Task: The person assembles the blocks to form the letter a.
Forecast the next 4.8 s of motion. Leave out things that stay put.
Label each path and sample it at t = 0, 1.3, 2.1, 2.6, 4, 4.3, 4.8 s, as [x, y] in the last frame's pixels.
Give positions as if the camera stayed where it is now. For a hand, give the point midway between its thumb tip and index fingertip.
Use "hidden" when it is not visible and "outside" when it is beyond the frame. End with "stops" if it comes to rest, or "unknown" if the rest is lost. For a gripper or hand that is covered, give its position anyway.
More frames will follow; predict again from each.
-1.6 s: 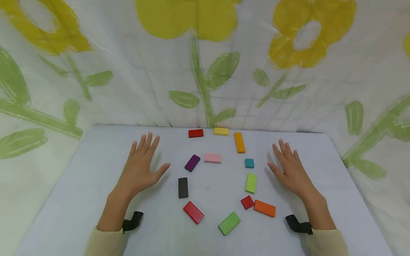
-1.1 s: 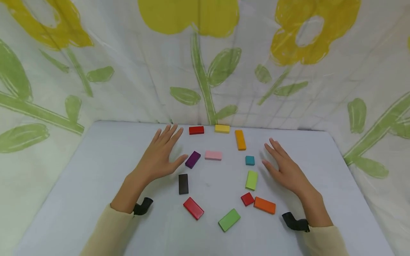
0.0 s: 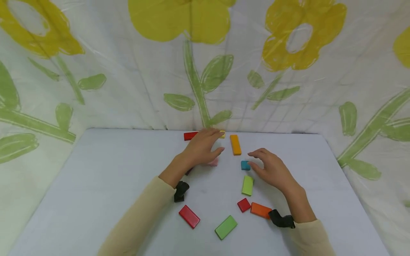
left hand: [221, 142] [235, 146] [235, 149] [235, 151] [238, 149] [237, 151] [237, 153]
right hand: [246, 160] [243, 167] [243, 168] [241, 167] [238, 165] stops

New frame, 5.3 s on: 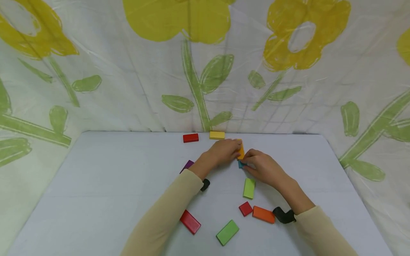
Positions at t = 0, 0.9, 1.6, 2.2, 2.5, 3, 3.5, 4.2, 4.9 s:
left hand: [236, 155] [236, 155] [237, 152] [234, 150] [231, 149] [223, 145] [221, 141] stops

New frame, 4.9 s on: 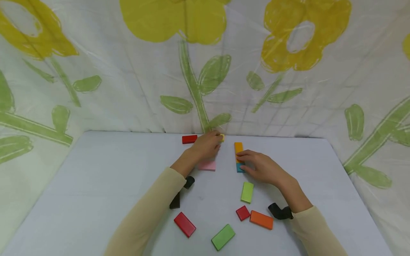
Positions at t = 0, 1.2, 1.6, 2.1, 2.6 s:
yellow block: [219, 138] [219, 143] [222, 143] [226, 144] [229, 143]
left hand: [219, 144] [219, 144] [223, 146] [227, 146] [230, 146]

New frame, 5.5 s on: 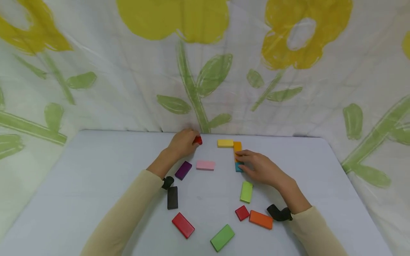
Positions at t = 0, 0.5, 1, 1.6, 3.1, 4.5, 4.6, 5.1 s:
dark red rectangular block: [196, 141] [206, 143] [209, 143] stops
left hand: [196, 142] [207, 144] [210, 146] [211, 146] [213, 141] [236, 192] [239, 194] [245, 196]

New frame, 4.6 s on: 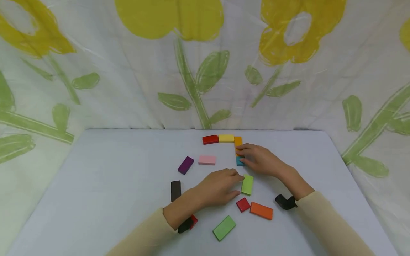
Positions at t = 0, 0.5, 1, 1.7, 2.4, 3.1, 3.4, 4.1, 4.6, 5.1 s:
lime green block: [247, 185] [248, 185] [247, 186] [247, 186] [243, 178] [243, 176] stops

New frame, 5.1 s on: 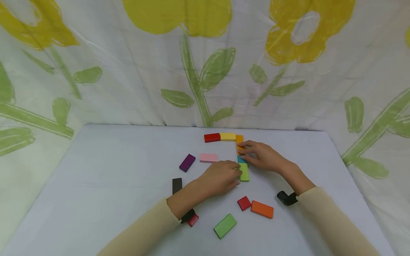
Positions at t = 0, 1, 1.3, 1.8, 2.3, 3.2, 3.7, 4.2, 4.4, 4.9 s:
pink block: [209, 158] [209, 158] [209, 158] [209, 158] [209, 158] [211, 158] [213, 158] [223, 158] [227, 159] [231, 161]
left hand: [237, 181] [213, 171] [214, 169] [212, 165] [213, 162] [211, 158] [214, 159] [223, 160] [227, 160] [231, 161]

